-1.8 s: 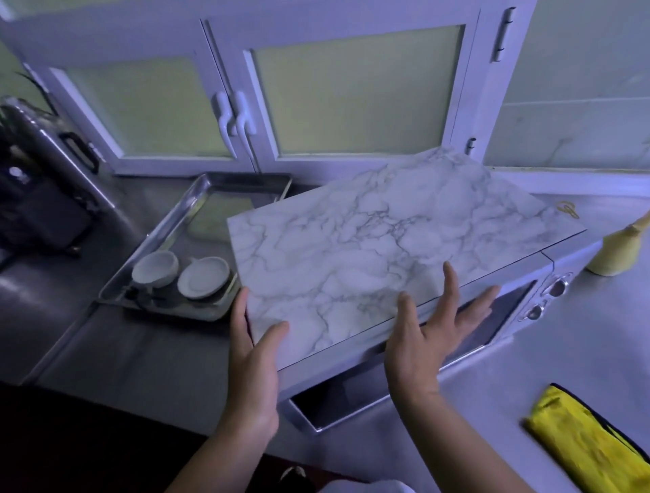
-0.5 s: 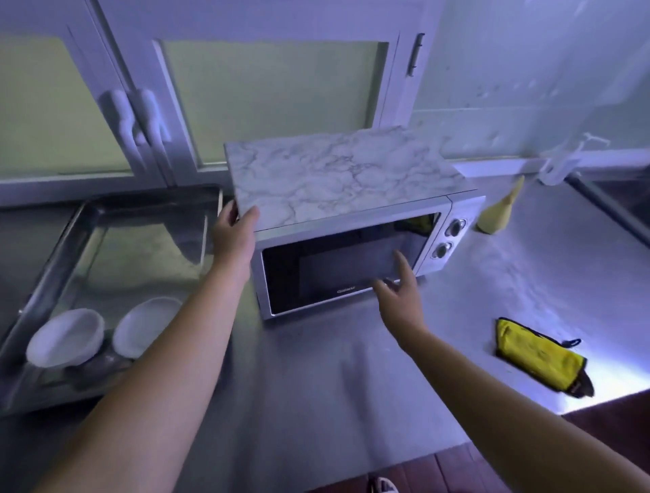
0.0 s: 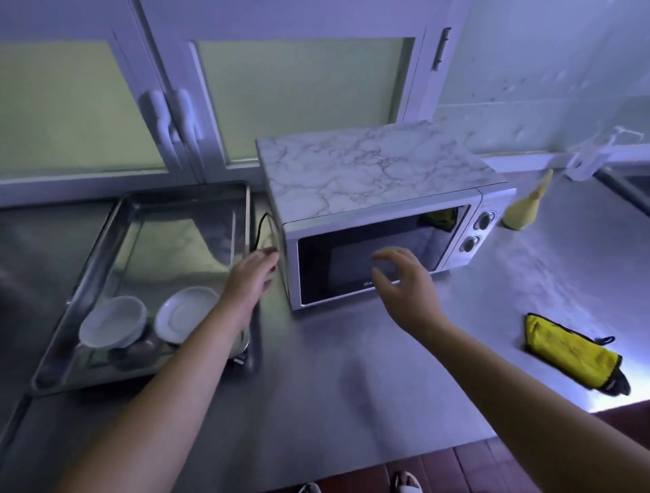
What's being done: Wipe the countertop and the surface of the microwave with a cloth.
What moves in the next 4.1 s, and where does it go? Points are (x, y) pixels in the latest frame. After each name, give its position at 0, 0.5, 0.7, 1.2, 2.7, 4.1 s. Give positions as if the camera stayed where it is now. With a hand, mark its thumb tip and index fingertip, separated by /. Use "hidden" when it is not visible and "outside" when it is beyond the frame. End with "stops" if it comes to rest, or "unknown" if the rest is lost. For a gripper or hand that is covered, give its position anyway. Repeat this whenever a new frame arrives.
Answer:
microwave with marble-pattern top: (381, 208) (380, 196) (378, 192) (364, 174) (370, 190) (354, 201)
yellow cloth with black trim: (574, 353) (574, 353) (574, 353) (574, 353) (574, 353) (585, 332)
left hand: (277, 254)/(280, 249) (306, 226)/(279, 217) (303, 225)/(277, 221) (270, 183)/(256, 182) (284, 196)/(269, 196) (493, 324)/(497, 324)
right hand: (373, 270)/(368, 256) (362, 228)/(371, 186) (363, 227)/(370, 188) (339, 207)/(344, 166) (444, 228)/(484, 204) (538, 333)/(542, 330)

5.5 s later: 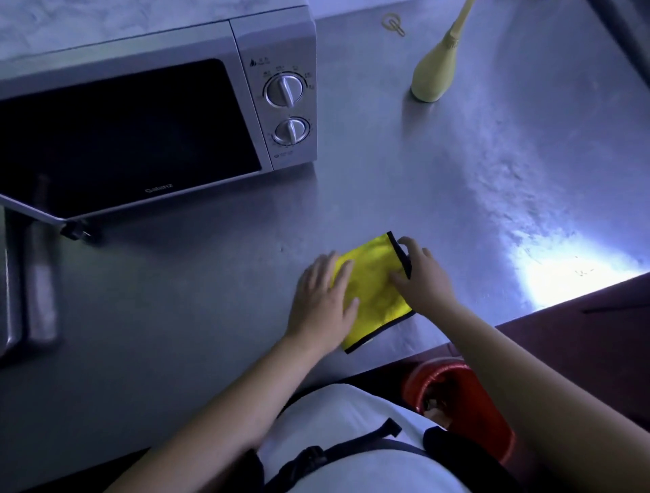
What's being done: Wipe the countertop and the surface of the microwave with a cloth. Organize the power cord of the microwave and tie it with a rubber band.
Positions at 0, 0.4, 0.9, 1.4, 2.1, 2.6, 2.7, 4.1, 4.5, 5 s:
yellow cloth with black trim: (371, 290) (372, 287) (369, 291) (406, 333) (535, 173) (547, 46) (542, 25) (485, 5) stops
left hand: (356, 297)/(347, 260) (365, 313)/(346, 272) (342, 313)/(311, 295) (357, 324)/(350, 279) (475, 204)/(471, 145) (502, 81)/(498, 34) (501, 55)/(498, 10) (382, 239)/(390, 230) (206, 430)/(214, 417) (80, 447)/(72, 435)
right hand: (394, 272)/(398, 241) (407, 268)/(400, 256) (388, 276)/(397, 271) (451, 302)/(455, 281) (561, 198)/(549, 156) (576, 66)/(559, 34) (570, 42)/(554, 11) (458, 176)/(452, 168) (290, 335)/(277, 342) (149, 305)/(125, 310)

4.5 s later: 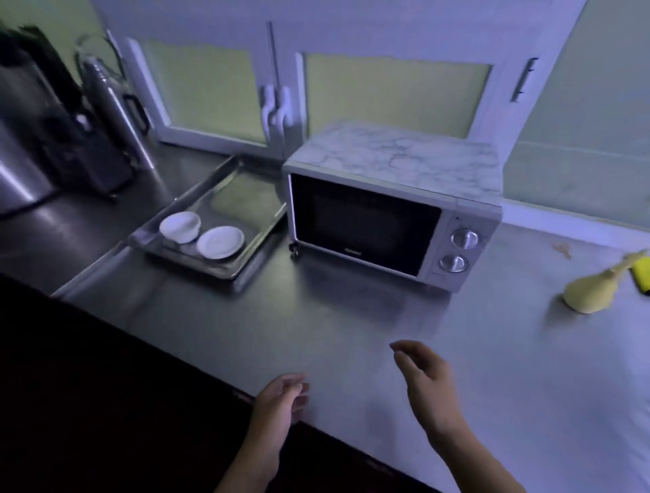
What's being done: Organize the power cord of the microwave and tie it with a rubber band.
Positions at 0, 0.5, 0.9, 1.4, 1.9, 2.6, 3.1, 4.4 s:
black power cord with plug: (295, 248) (295, 248) (295, 248) (293, 211) (296, 206) (303, 194) (310, 163) (297, 28)
left hand: (297, 387)/(307, 382) (237, 339)/(243, 328) (258, 267)/(257, 259) (291, 241)/(290, 231) (282, 230)/(295, 223) (308, 187)/(309, 186) (321, 149)/(321, 148) (279, 25)/(294, 41)
right hand: (396, 357)/(389, 352) (336, 288)/(329, 281) (308, 177)/(306, 171) (306, 153)/(321, 149) (305, 153)/(322, 146) (304, 151)/(321, 145) (304, 151)/(320, 145) (319, 143)/(314, 149)

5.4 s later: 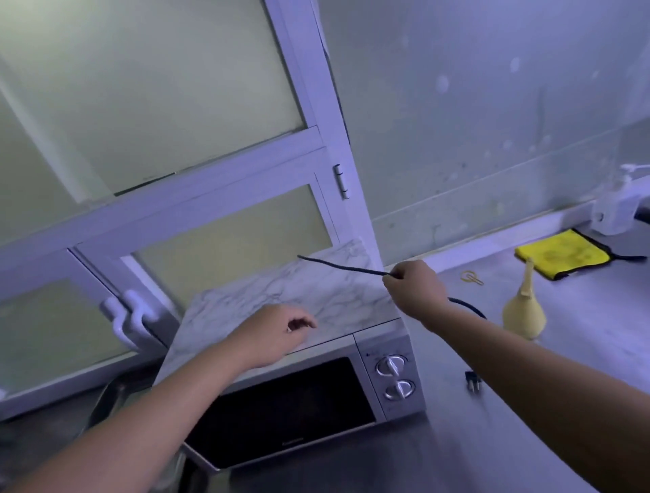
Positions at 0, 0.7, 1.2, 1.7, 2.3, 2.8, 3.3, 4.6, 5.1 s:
black power cord with plug: (391, 274) (362, 277) (390, 260) (433, 248) (469, 380) (457, 416) (457, 416) (521, 232) (494, 234)
yellow spray bottle: (524, 310) (524, 310) (524, 310) (524, 310) (524, 310) (524, 310) (524, 310) (515, 287) (496, 243)
left hand: (306, 330)/(317, 327) (288, 250)/(295, 247) (405, 226)/(403, 232) (377, 311)/(378, 290) (301, 373)/(287, 327) outside/(317, 431) outside (468, 408)/(472, 392) (464, 401)/(458, 394)
right hand: (394, 282)/(394, 294) (368, 288)/(377, 277) (389, 282)/(385, 288) (466, 332)/(465, 348) (531, 469)/(532, 492) outside outside (505, 309)/(521, 292) (485, 263)/(505, 252)

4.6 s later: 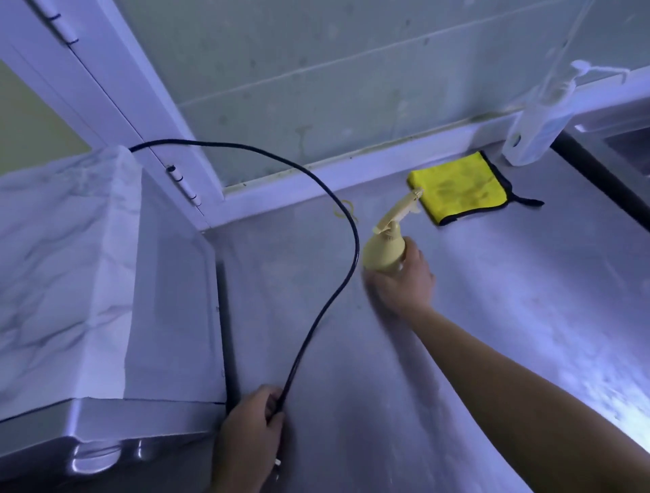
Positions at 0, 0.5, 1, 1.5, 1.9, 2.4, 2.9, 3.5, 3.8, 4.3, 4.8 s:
black power cord with plug: (353, 229) (306, 208) (271, 234) (249, 238) (250, 245) (264, 248) (244, 300) hidden hidden hidden hidden
yellow spray bottle: (387, 242) (384, 166) (382, 172) stops
tan rubber band: (344, 208) (344, 208) (344, 208) (340, 209) (346, 210) hidden hidden hidden hidden outside outside
left hand: (283, 419)/(291, 400) (283, 405)/(274, 401) (276, 402)/(271, 402) (271, 405)/(270, 404) (272, 403)/(271, 403) (275, 403)/(272, 402) (269, 406)/(274, 407) outside outside outside outside
right hand: (367, 271)/(394, 245) (364, 194)/(394, 179) (352, 218)/(349, 209) (352, 208)/(349, 214) (352, 209)/(350, 208) (364, 219)/(365, 211) (366, 271)/(365, 264) outside outside outside outside

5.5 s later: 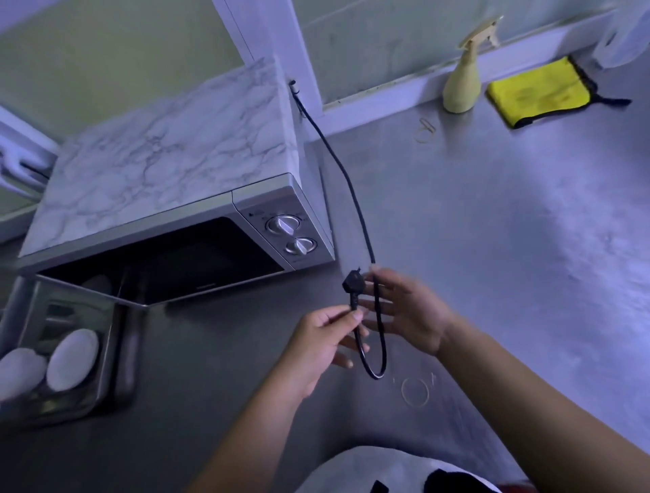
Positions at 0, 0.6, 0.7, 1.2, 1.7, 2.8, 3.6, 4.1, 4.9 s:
black power cord with plug: (372, 259) (359, 281) (362, 284) (352, 278) (360, 283) (329, 279) (342, 267) (337, 264) (344, 258)
left hand: (360, 315)/(368, 317) (381, 358)/(354, 336) (385, 366)/(350, 333) (388, 295)/(375, 285) (363, 289)/(371, 286) (350, 290)/(345, 290) (365, 281)/(363, 280) (347, 270)/(358, 274) (346, 268)/(345, 279)
right hand: (368, 273)/(355, 282) (342, 312)/(349, 312) (350, 310)/(357, 316) (351, 304)/(354, 325) (358, 327)/(352, 335) (398, 316)/(396, 323) (382, 257)/(385, 262) (385, 255)/(389, 253) (334, 192)/(358, 196)

